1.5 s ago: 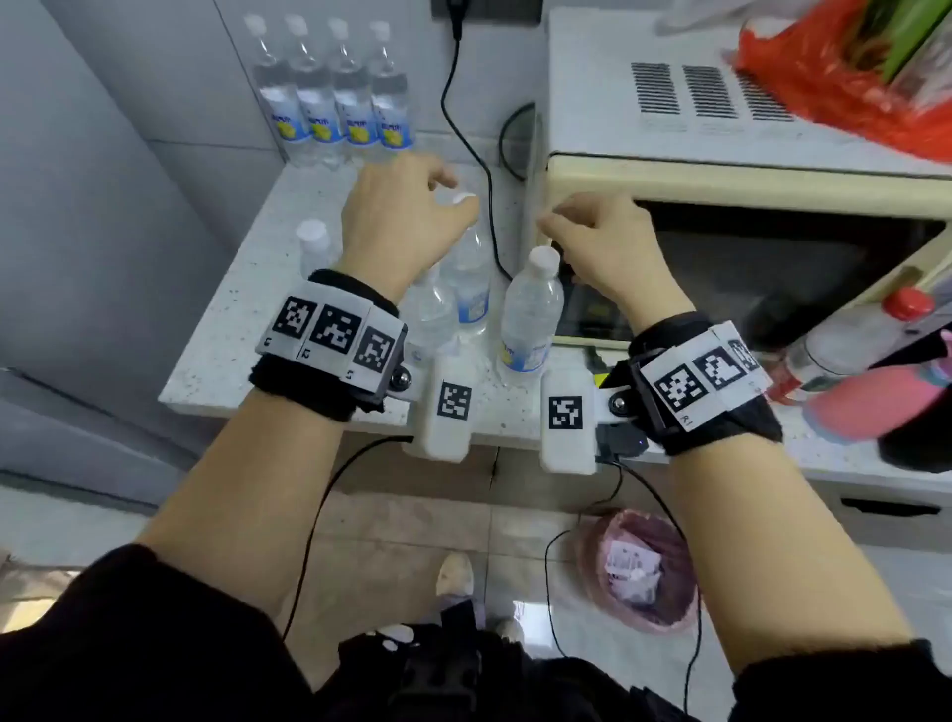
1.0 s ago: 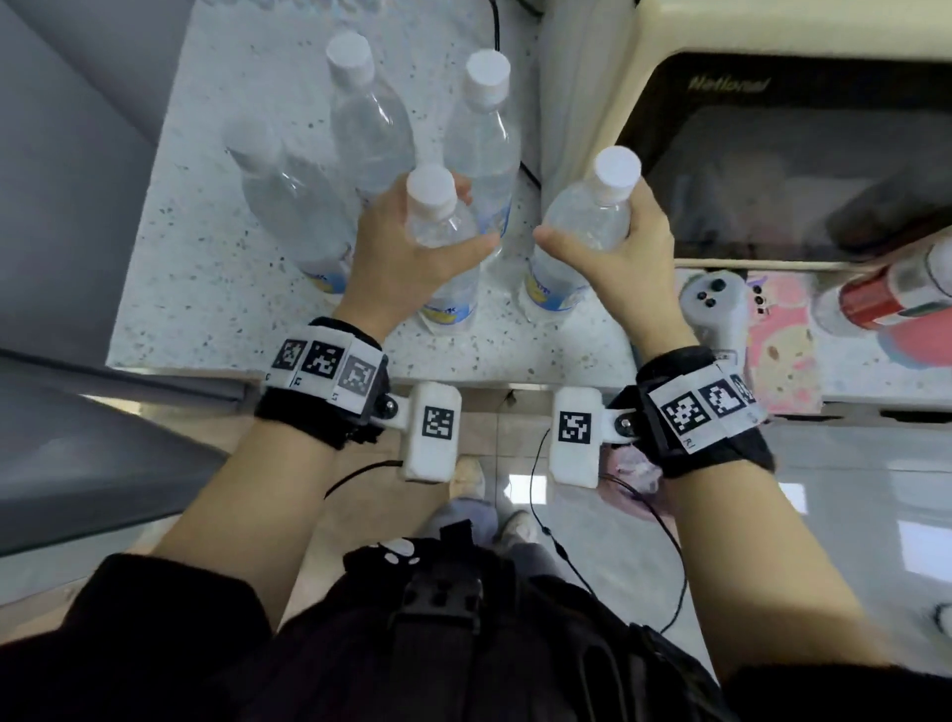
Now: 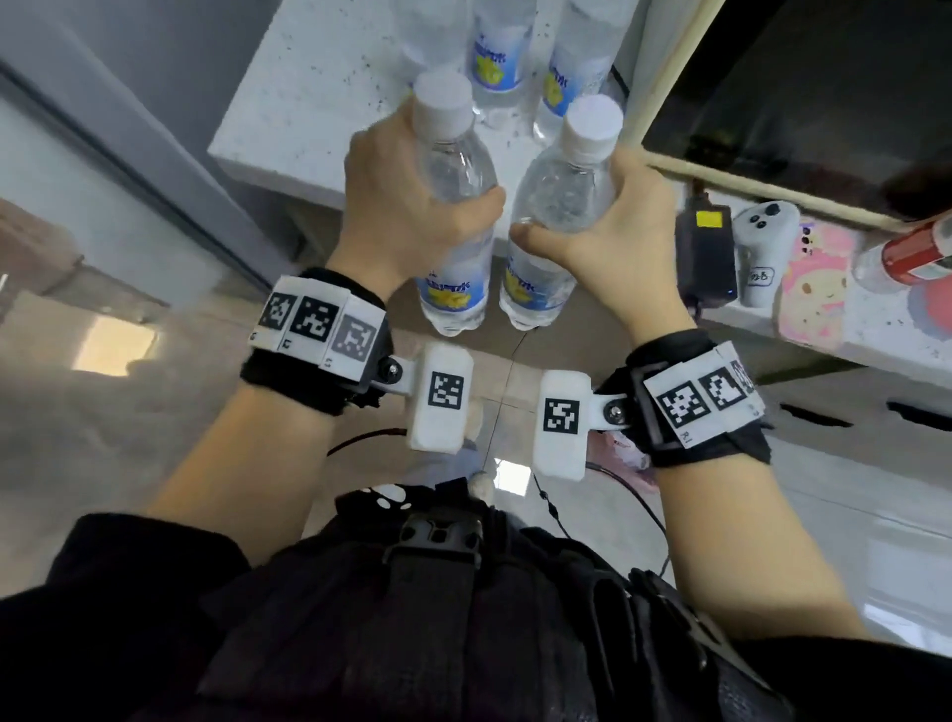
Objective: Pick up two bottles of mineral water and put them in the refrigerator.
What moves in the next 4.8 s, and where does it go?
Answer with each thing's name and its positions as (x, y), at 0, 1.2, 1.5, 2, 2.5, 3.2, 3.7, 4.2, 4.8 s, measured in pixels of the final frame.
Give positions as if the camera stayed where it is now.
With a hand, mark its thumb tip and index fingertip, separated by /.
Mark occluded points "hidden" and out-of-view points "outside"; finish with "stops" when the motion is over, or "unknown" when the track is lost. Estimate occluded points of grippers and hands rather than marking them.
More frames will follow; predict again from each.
clear water bottle with white cap and blue label: (452, 205) outside outside outside outside outside stops
clear water bottle with white cap and blue label: (559, 211) outside outside outside outside outside outside stops
clear water bottle with white cap and blue label: (431, 37) (431, 37) (431, 37) (431, 37) (431, 37) (431, 37) (431, 37) (431, 37) (435, 5)
left hand: (500, 176)/(455, 156) outside outside outside outside outside (139, 316)/(158, 319) (402, 200)/(409, 175) (474, 28)/outside
right hand: (514, 220)/(558, 168) outside outside outside outside outside (161, 377)/(185, 355) (448, 266)/(477, 234) (573, 60)/(650, 22)

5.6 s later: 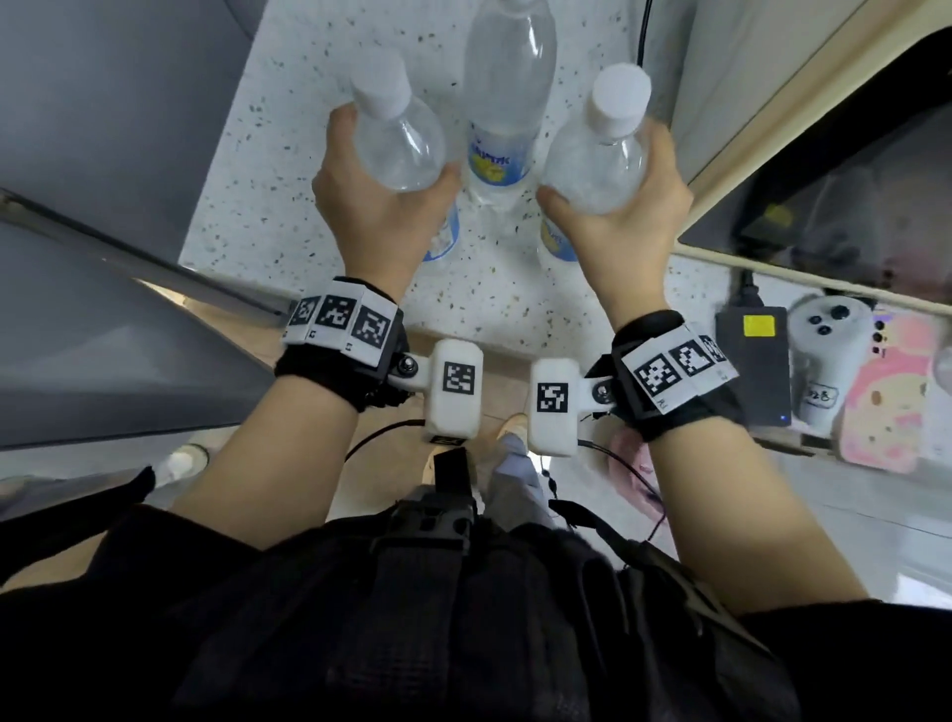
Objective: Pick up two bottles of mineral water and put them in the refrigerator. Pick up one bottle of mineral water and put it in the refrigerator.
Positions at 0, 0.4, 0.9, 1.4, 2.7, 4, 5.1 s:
clear water bottle with white cap and blue label: (405, 156) (390, 269) (298, 472) outside outside outside outside
clear water bottle with white cap and blue label: (592, 164) (552, 270) (443, 449) (139, 558) outside outside hidden
left hand: (456, 155)/(384, 123) (412, 297)/(358, 252) (298, 567)/(242, 500) outside outside outside (78, 721)/outside
right hand: (546, 187)/(607, 143) (460, 339)/(532, 289) (329, 590)/(383, 556) outside outside outside outside

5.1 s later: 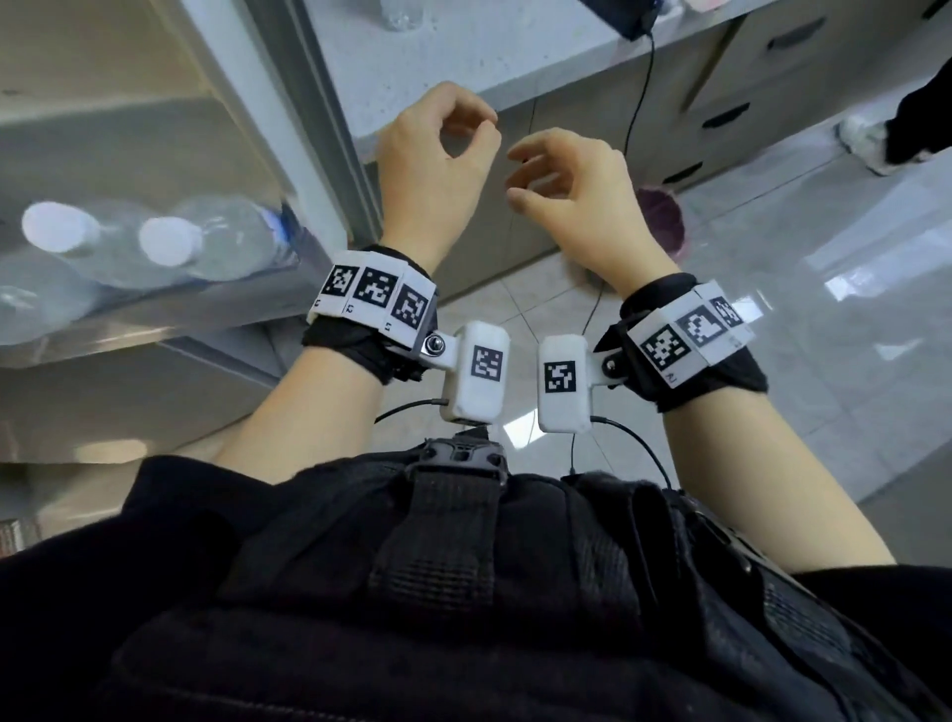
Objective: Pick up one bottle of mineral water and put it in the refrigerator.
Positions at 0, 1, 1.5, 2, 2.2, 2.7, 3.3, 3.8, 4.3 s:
clear water bottle with white cap and blue label: (402, 12) outside outside outside (457, 55) (420, 272) (157, 514) outside outside
left hand: (481, 129)/(493, 125) outside outside outside outside/(447, 24) (474, 228)/(413, 240) (201, 485)/(123, 533) outside outside
right hand: (512, 191)/(510, 159) outside outside outside (506, 21)/(487, 14) (461, 243)/(434, 243) (186, 447)/(150, 446) outside outside

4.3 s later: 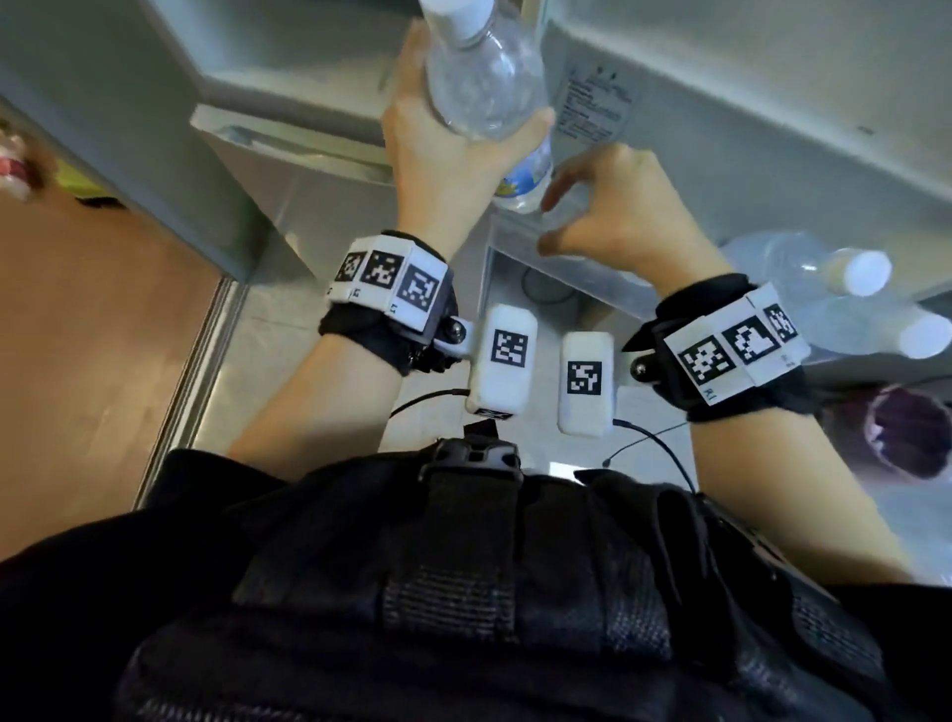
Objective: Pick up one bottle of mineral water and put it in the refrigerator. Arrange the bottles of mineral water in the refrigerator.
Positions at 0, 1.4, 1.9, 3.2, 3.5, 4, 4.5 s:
clear water bottle with white cap and blue label: (788, 268) (788, 268) (788, 268) (788, 268) (805, 259) (800, 247) (801, 247)
clear water bottle with white cap and blue label: (863, 325) (863, 325) (863, 325) (844, 317) (864, 296) (870, 274) (884, 258)
clear water bottle with white cap and blue label: hidden (638, 226) (631, 245) (747, 272) (747, 272) (747, 272) (740, 255)
clear water bottle with white cap and blue label: (491, 92) (523, 200) (515, 204) (538, 209) stops
left hand: (541, 110)/(451, 57) (542, 258)/(506, 182) (514, 272)/(489, 191) (735, 290)/(745, 248) (851, 307)/(858, 246) (864, 256)/(862, 197) (851, 269)/(849, 199)
right hand: (533, 240)/(535, 209) (582, 257)/(624, 195) (586, 263)/(624, 210) (855, 317)/(910, 307) (879, 296)/(920, 285) (932, 234)/outside (862, 274)/(881, 263)

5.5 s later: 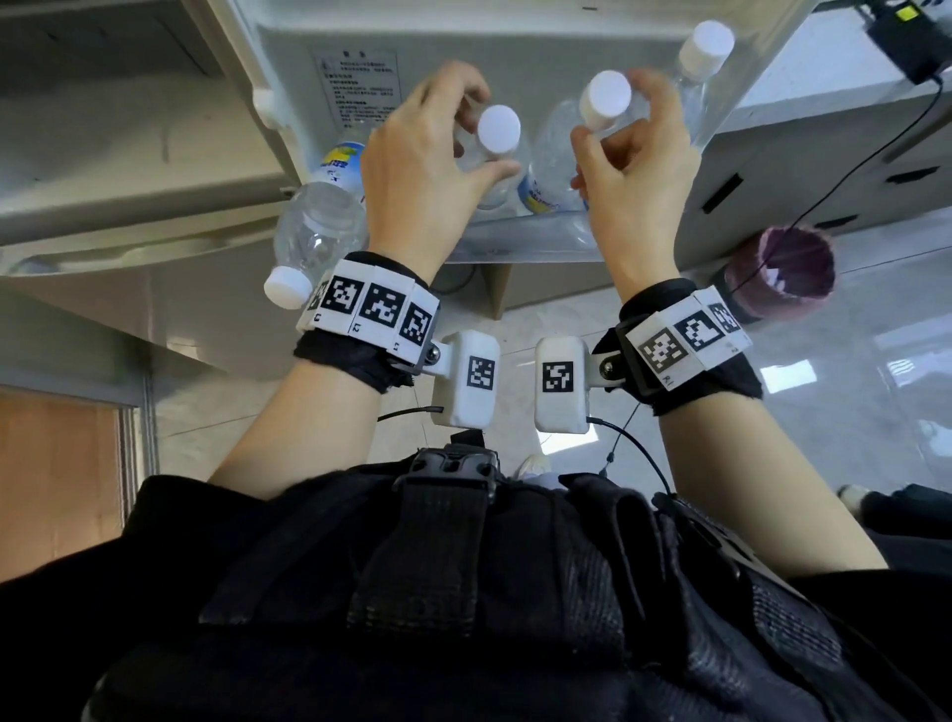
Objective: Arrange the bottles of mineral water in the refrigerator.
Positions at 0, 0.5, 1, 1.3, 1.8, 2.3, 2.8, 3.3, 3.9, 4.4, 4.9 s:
clear water bottle with white cap and blue label: (570, 149) (577, 113) (577, 113) (577, 113) (577, 113) (577, 113) (577, 113) (577, 113) (577, 113) (587, 133) (609, 131)
clear water bottle with white cap and blue label: (677, 112) (677, 112) (677, 112) (677, 112) (677, 112) (677, 112) (677, 112) (677, 112) (677, 112) (651, 141) (674, 147)
clear water bottle with white cap and blue label: (409, 202) (409, 202) (409, 202) (409, 202) (410, 200) (422, 148) (414, 138) (431, 140) stops
clear water bottle with white cap and blue label: (491, 156) (491, 126) (495, 115) stops
clear water bottle with white cap and blue label: (320, 223) (320, 223) (320, 223) (322, 214) (321, 193) (336, 134) (338, 125) (330, 115) stops
left hand: (530, 170)/(480, 118) (512, 119)/(465, 133) (367, 125)/(361, 157) (330, 234)/(265, 210) (326, 225)/(306, 194) (343, 84)/(309, 31) (353, 81)/(311, 33) (461, 116)/(448, 94) (600, 148)/(590, 107) (630, 97)/(595, 42) (657, 92)/(609, 54)
right hand: (587, 128)/(622, 88) (487, 170)/(518, 125) (493, 112)/(504, 155) (462, 224)/(455, 169) (392, 242)/(419, 171) (406, 94)/(431, 81) (379, 86)/(425, 52) (550, 144)/(553, 140) (713, 174)/(711, 151) (655, 102)/(671, 108) (683, 92)/(723, 91)

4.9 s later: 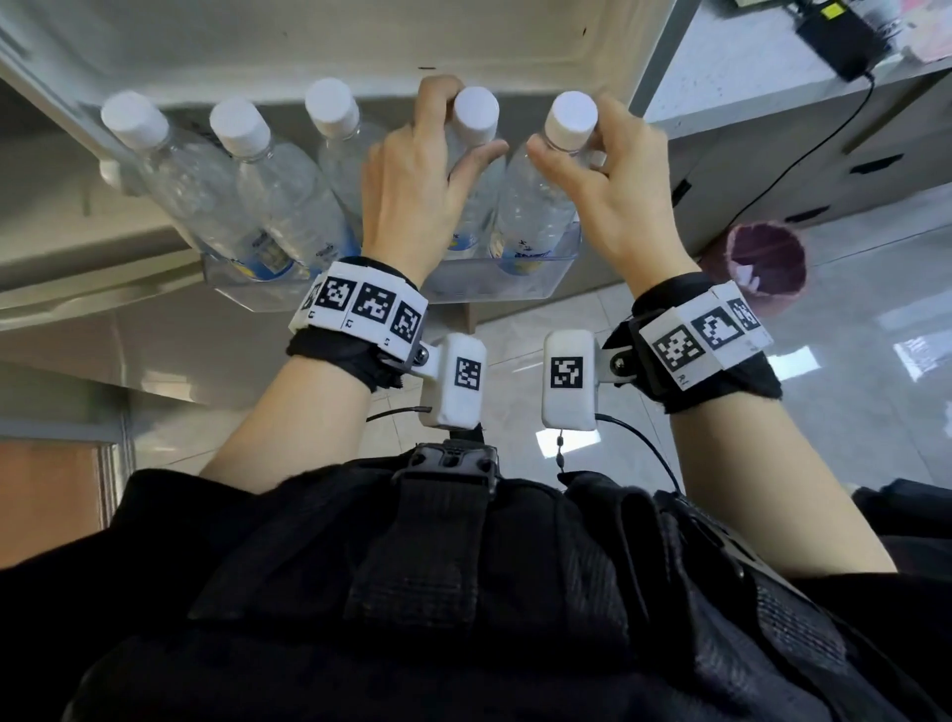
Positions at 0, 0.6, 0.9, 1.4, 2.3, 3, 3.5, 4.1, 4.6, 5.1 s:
clear water bottle with white cap and blue label: (469, 176) (458, 186) (453, 201) (471, 173) stops
clear water bottle with white cap and blue label: (289, 193) (289, 193) (289, 193) (289, 193) (263, 186) (274, 205) (246, 215) (257, 202) stops
clear water bottle with white cap and blue label: (348, 161) (348, 161) (348, 161) (348, 161) (331, 168) (339, 199) (269, 182) stops
left hand: (504, 136)/(456, 100) (490, 122)/(430, 118) (463, 136)/(423, 131) (250, 123)/(215, 111) (284, 118)/(229, 129) (297, 126)/(240, 132) (135, 144)/(105, 124) (194, 147)/(145, 128) stops
right hand: (529, 135)/(561, 135) (514, 134)/(542, 137) (506, 149)/(549, 108) (353, 153)/(356, 114) (329, 132)/(365, 110) (339, 149)/(374, 115) (281, 153)/(297, 122) (220, 147)/(258, 117) (227, 149)/(265, 125) (237, 155)/(263, 128)

